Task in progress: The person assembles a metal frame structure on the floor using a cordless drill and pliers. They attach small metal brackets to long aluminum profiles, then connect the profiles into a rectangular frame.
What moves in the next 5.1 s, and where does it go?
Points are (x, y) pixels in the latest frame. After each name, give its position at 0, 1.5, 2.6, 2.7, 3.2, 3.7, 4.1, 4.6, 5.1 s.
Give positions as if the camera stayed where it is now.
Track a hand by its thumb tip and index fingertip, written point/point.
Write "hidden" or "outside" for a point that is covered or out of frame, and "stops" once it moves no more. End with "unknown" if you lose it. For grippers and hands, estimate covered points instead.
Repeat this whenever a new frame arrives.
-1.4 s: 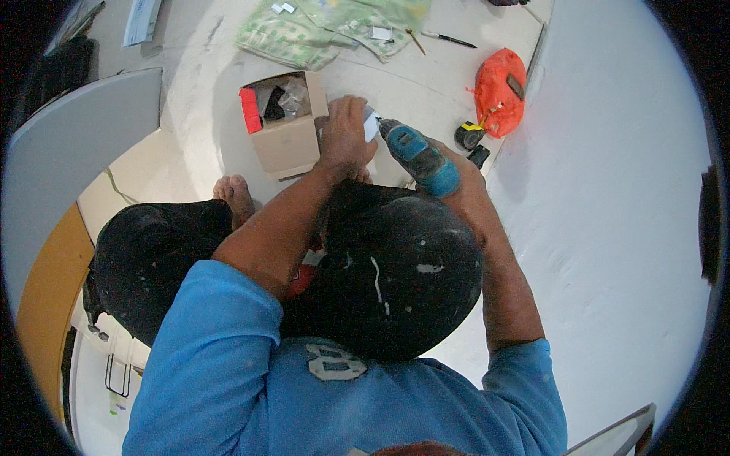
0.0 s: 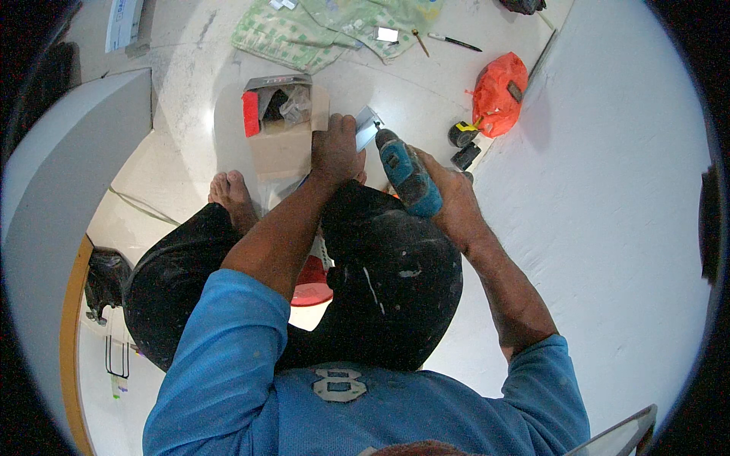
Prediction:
teal cordless drill: (407, 173) (410, 166) (414, 166) (415, 165) (482, 217) (453, 330) (418, 342) (318, 277) (321, 282)
black drill battery: hidden hidden hidden hidden hidden (496, 353) (432, 342) (411, 341) (380, 235)
left hand: (359, 148)/(350, 124) (360, 148)/(350, 122) (361, 153)/(352, 127) (362, 153)/(353, 127) (364, 134)/(345, 109) (512, 322)/(509, 277) (474, 333)/(489, 290) (387, 286)/(369, 257) (409, 299)/(383, 266)
right hand: (406, 190)/(409, 149) (400, 187)/(408, 152) (397, 192)/(404, 158) (396, 192)/(402, 160) (477, 239)/(514, 203) (474, 342)/(509, 317) (421, 347)/(435, 322) (404, 344)/(418, 331) (376, 239)/(383, 241)

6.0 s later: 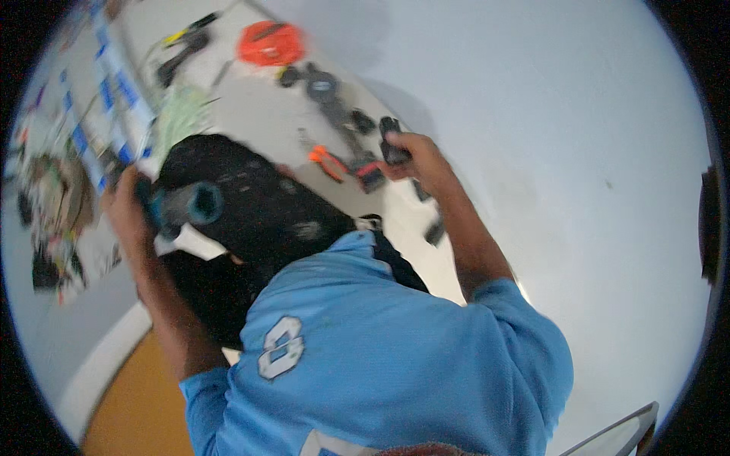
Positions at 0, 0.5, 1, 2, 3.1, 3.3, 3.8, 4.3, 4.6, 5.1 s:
teal cordless drill: (162, 203) (182, 195) (187, 196) (155, 89) (258, 115) (258, 116) (252, 119) (252, 121) (261, 119) (262, 113)
short aluminum profile with end bracket: hidden hidden hidden (202, 261) (297, 184) (297, 184) (302, 178) stops
black drill battery: (394, 141) (251, 193) (245, 191) hidden hidden hidden hidden hidden hidden hidden
left hand: (134, 165)/(139, 171) (148, 166)/(152, 168) (151, 163)/(157, 162) (84, 97)/(112, 80) (264, 142)/(249, 137) stops
right hand: (394, 137)/(385, 145) (252, 211)/(260, 180) (234, 216)/(235, 168) (181, 116)/(154, 73) (256, 137)/(252, 129) (256, 136)/(253, 130) (254, 130)/(246, 121) (255, 132)/(244, 122) (266, 131)/(254, 121) (269, 132)/(258, 121)

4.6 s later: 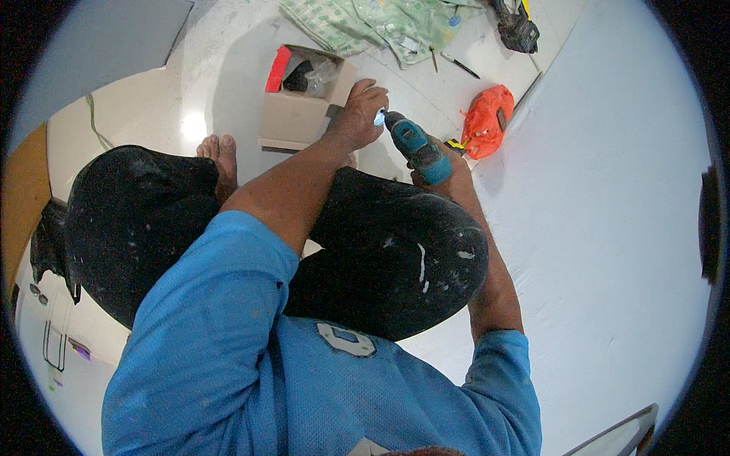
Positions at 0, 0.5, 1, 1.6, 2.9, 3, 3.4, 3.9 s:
teal cordless drill: (419, 148) (429, 155) (426, 152) (422, 144) (455, 137) (435, 134) (396, 112) (480, 228)
short aluminum profile with end bracket: (331, 154) (334, 157) (334, 155) (334, 155) (326, 146) (325, 140) (307, 150) (379, 114)
left hand: (379, 124)/(385, 108) (380, 126)/(385, 111) (379, 124)/(386, 109) (379, 125)/(387, 108) (367, 120)/(358, 97) (371, 115)/(362, 93) (442, 109)/(429, 70) (538, 204)/(556, 151)
right hand: (410, 174)/(417, 139) (412, 186)/(420, 154) (411, 182)/(418, 150) (426, 166)/(418, 128) (431, 158)/(443, 137) (420, 151)/(440, 127) (385, 124)/(415, 107) (499, 155)/(523, 139)

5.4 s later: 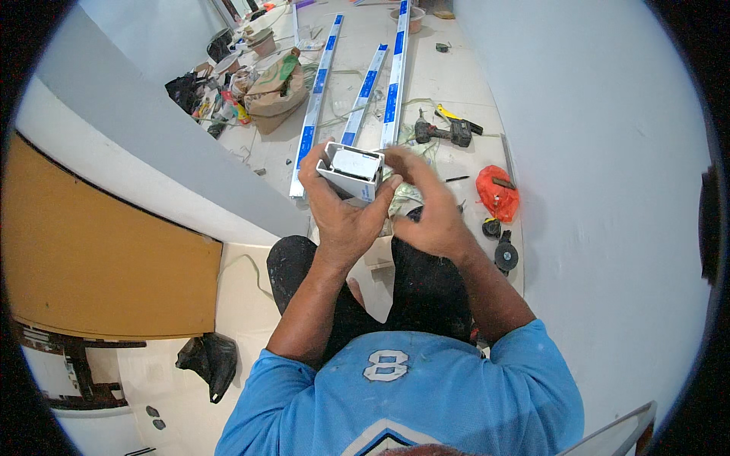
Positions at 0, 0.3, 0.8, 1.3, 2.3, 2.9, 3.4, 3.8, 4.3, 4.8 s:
short aluminum profile with end bracket: (351, 182) (367, 187) (374, 185) (372, 164) (352, 222) (356, 193) (365, 205) (362, 208) (374, 209) (397, 233)
orange-handled pliers: hidden hidden hidden hidden (471, 301) (474, 294) (431, 213) (405, 221) (420, 222) (433, 258)
left hand: (393, 183)/(328, 144) (404, 186)/(345, 140) (398, 185)/(394, 145) (388, 177)/(379, 141) (338, 204)/(328, 174) (367, 199)/(353, 175) (386, 204)/(370, 182) (382, 204)/(366, 185) (392, 215)/(371, 188) (414, 238)/(398, 211)
right hand: (387, 212)/(389, 152) (374, 210)/(369, 174) (381, 212)/(373, 189) (415, 166)/(401, 136) (485, 271)/(490, 271) (464, 307)/(471, 305) (442, 262)/(454, 209) (434, 268)/(447, 220) (453, 253)/(432, 231) (455, 290)/(464, 268)

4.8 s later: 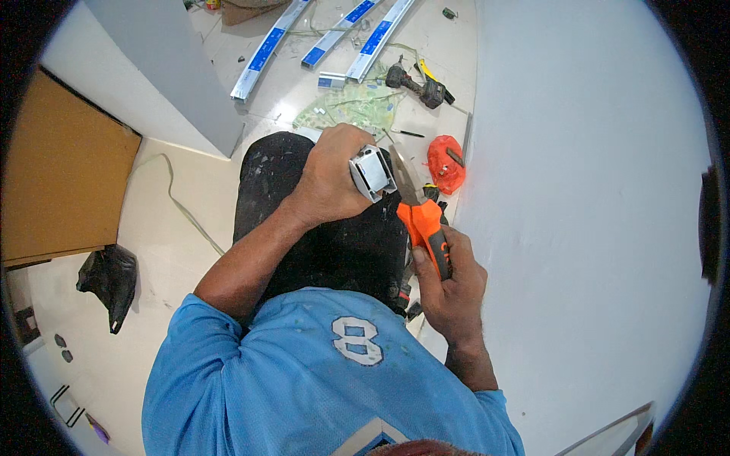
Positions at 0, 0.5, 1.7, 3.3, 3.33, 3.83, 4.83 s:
short aluminum profile with end bracket: (363, 171) (366, 174) (364, 184) (293, 85) (304, 85) (306, 98) (440, 85)
orange-handled pliers: (419, 218) (475, 285) (438, 266) hidden hidden hidden hidden
left hand: (378, 182)/(375, 147) (379, 180)/(376, 154) (376, 179)/(376, 154) (329, 35)/outside (332, 34)/outside (338, 10)/outside (304, 76)/(297, 79)
right hand: (417, 256)/(431, 234) (417, 274)/(434, 251) (407, 255)/(422, 251) (422, 186)/(428, 180) (433, 159)/(439, 150) (278, 130)/(304, 94) (425, 73)/(437, 70)

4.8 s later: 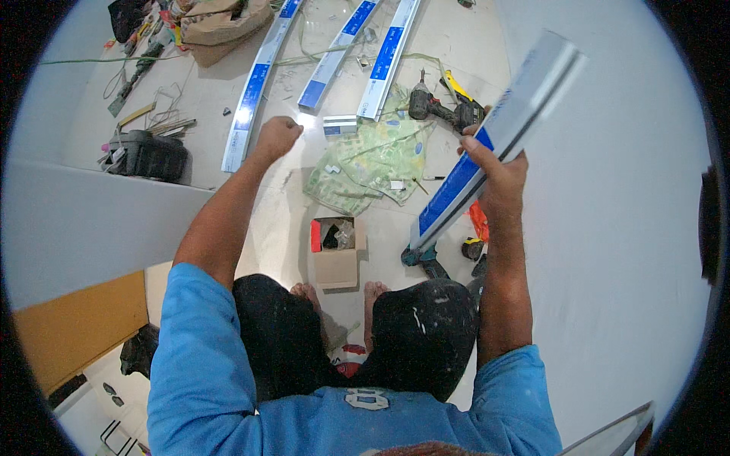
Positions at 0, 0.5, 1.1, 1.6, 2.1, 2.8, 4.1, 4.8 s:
short aluminum profile with end bracket: (485, 154) (446, 187) (440, 199) (445, 202) (448, 211) (446, 194) (483, 173) hidden
long aluminum profile with corner arm: (391, 48) outside (408, 27) (407, 44) (408, 46) (395, 52) (406, 8) (406, 8)
left hand: (301, 127)/(294, 131) (377, 108)/(356, 93) (386, 91)/(377, 82) (394, 82)/(375, 83) (394, 76)/(381, 87) (370, 89)/(368, 101) (175, 97)/(188, 107) outside
right hand: (465, 141)/(478, 122) (423, 163)/(453, 165) (418, 189)/(442, 183) (427, 193)/(445, 188) (438, 207)/(439, 202) (425, 176)/(439, 179) (511, 259)/(524, 247) (559, 117)/(569, 134)

